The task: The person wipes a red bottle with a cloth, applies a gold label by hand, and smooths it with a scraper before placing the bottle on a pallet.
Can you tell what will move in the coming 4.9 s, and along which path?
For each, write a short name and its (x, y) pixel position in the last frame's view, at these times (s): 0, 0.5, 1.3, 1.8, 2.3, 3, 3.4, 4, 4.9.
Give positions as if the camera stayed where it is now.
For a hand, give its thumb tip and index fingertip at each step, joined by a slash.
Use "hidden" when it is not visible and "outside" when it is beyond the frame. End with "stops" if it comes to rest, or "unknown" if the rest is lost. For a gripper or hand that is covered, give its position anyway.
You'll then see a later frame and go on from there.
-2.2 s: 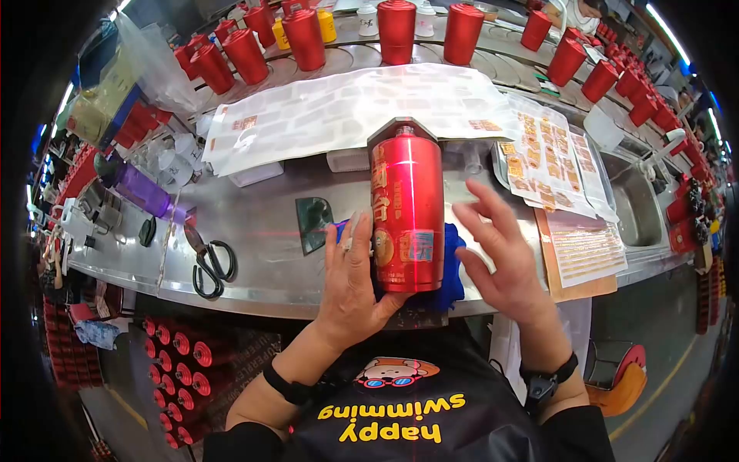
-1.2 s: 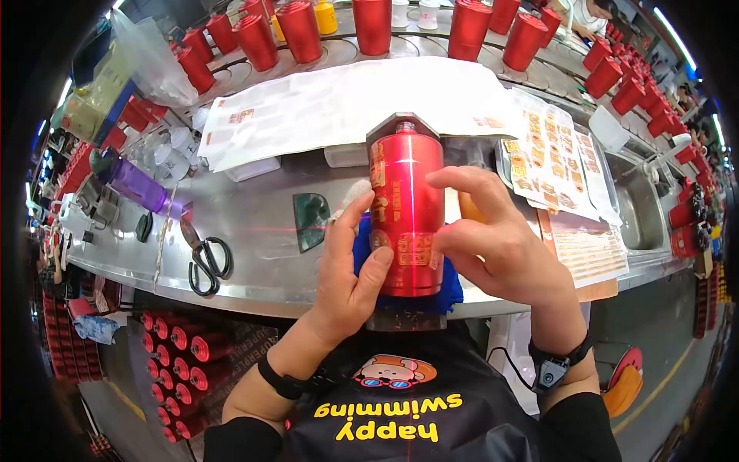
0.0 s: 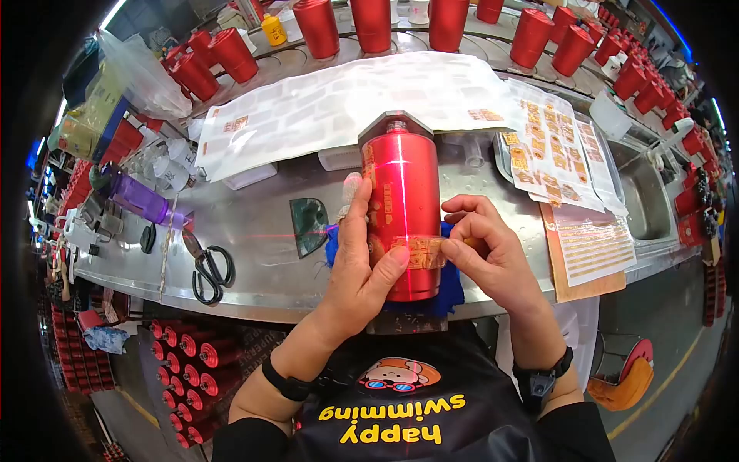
yellow scraper card: hidden (467, 241) hidden hidden hidden hidden hidden hidden (468, 256)
right hand: (444, 246)/(453, 249) (445, 243)/(448, 244) (439, 248)/(443, 244) (500, 264)/(496, 250) (512, 292)/(509, 273) unknown

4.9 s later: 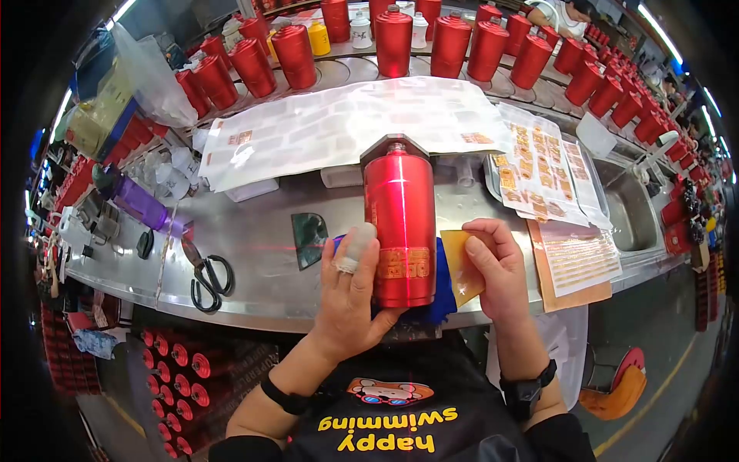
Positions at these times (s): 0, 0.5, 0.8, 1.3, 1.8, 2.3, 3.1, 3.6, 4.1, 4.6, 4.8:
yellow scraper card: (462, 266) (459, 281) (471, 271) (415, 282) (394, 314) (463, 249) (448, 269) (465, 260) (434, 238) (417, 240) (403, 293)
left hand: (405, 302)/(375, 240) (407, 308)/(410, 257) (410, 298)/(439, 272) (394, 306)/(377, 263) (399, 301)/(354, 239) (398, 305)/(351, 242) (406, 304)/(390, 258) (414, 292)/(448, 273) (394, 302)/(356, 239) (400, 301)/(348, 232) (397, 308)/(359, 248)
right hand: (468, 240)/(467, 228) (458, 259)/(452, 250) (475, 249)/(470, 242) (428, 307)/(422, 292) (415, 330)/(409, 320) (465, 235)/(467, 234) (452, 251)/(451, 251) (471, 238)/(469, 236) (440, 241)/(436, 232) (433, 255)/(432, 240) (418, 302)/(417, 282)

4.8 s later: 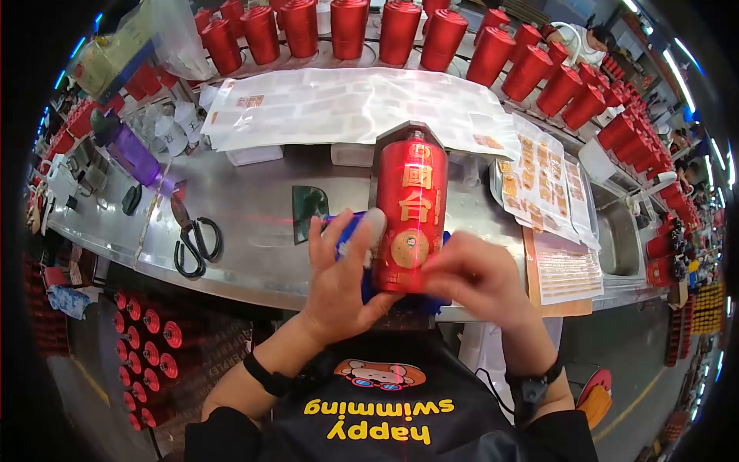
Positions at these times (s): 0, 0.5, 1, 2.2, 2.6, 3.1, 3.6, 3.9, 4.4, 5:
yellow scraper card: (413, 278) (456, 254) (443, 277) (453, 267) (446, 253) (434, 128) hidden hidden hidden (439, 237)
left hand: (398, 294)/(373, 227) (393, 288)/(396, 232) (396, 285)/(407, 215) (412, 319)/(413, 245) (434, 198)/(440, 147) (398, 295)/(366, 213) (397, 287)/(371, 210) (406, 289)/(370, 210) (407, 287)/(370, 207) (415, 287)/(376, 208)
right hand: (427, 289)/(429, 269) (463, 236)/(462, 237) (442, 293)/(449, 274) (460, 279)/(466, 264) (453, 259)/(455, 250) (440, 139)/(452, 135) (423, 314)/(416, 296) (426, 270)/(430, 254) (419, 306)/(416, 291) (430, 212)/(435, 200)

